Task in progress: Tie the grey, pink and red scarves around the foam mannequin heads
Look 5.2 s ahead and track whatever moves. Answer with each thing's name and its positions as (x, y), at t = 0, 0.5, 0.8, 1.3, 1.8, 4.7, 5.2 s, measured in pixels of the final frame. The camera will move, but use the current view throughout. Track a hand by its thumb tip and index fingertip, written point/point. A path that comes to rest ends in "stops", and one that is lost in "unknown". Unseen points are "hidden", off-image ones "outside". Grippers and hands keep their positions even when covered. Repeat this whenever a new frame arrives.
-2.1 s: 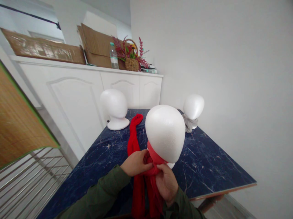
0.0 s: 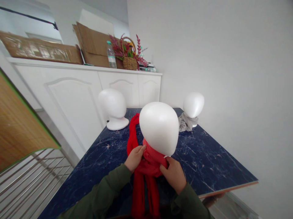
white foam mannequin head: (159, 130) (158, 128) (162, 125) (210, 116) stops
pink scarf: (152, 162) (150, 160) (158, 160) (194, 137) (196, 132) stops
red scarf: (137, 176) (137, 176) (137, 176) (137, 176) (139, 155) (157, 212) (165, 169)
left hand: (147, 146)/(148, 153) (146, 149)/(145, 145) (150, 154)/(150, 140) (145, 149)/(145, 141) (135, 151)/(139, 144) outside/(160, 190) (102, 136)/(94, 147)
right hand: (163, 165)/(161, 163) (162, 162)/(167, 152) unknown

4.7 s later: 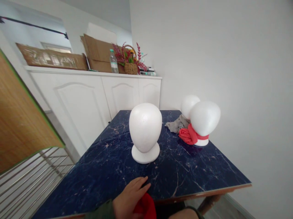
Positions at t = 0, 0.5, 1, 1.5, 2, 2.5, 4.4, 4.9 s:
red scarf: (145, 207) (149, 164) (164, 144) (163, 153) (145, 161) (145, 160) hidden (218, 172)
white foam mannequin head: (146, 130) (146, 130) (146, 130) (146, 130) (146, 130) (146, 130) hidden (243, 146)
left hand: (139, 216)/(150, 188) (97, 135)/(90, 143) (120, 109)/(118, 111) (141, 162)/(145, 159) (153, 162)/(156, 156) (151, 160)/(156, 153) (138, 159)/(143, 151) (138, 159)/(142, 151)

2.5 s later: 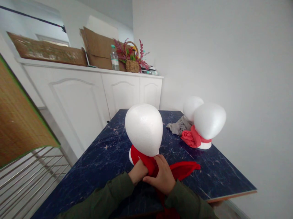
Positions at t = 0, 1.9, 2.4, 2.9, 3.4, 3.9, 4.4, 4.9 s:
red scarf: (149, 164) hidden (221, 175) (221, 173) stops
white foam mannequin head: (144, 131) hidden (248, 150) (246, 150) stops
left hand: (155, 163)/(160, 157) (141, 162)/(145, 153) (141, 162)/(145, 153) (141, 161)/(144, 154) (142, 164)/(140, 161) (146, 159)/(143, 160) (144, 160)/(141, 163) (144, 161)/(141, 164)

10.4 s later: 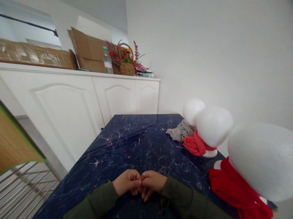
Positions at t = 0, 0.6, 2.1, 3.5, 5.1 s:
red scarf: (233, 187) (233, 187) (230, 186) (153, 155) (179, 186)
white foam mannequin head: (262, 162) (262, 162) (266, 161) (169, 131) (161, 129)
left hand: (143, 183)/(140, 185) (143, 183)/(140, 184) (146, 181)/(139, 181) (153, 159)/(143, 147) (154, 164)/(157, 158)
right hand: (141, 187)/(139, 191) (144, 189)/(138, 192) (238, 184)/(274, 184) (160, 152)/(162, 145) (196, 166)/(192, 157)

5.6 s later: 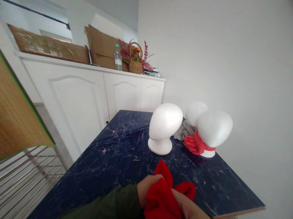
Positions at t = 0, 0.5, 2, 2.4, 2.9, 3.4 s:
red scarf: (163, 195) (137, 150) (142, 153) stops
white foam mannequin head: (165, 126) (165, 126) (165, 125) (149, 112) (111, 112) (112, 111)
right hand: outside/(156, 192) (131, 162)/(133, 146) (166, 154)/(168, 143) (165, 154)/(167, 143) (164, 155)/(166, 145) (170, 149)/(172, 143)

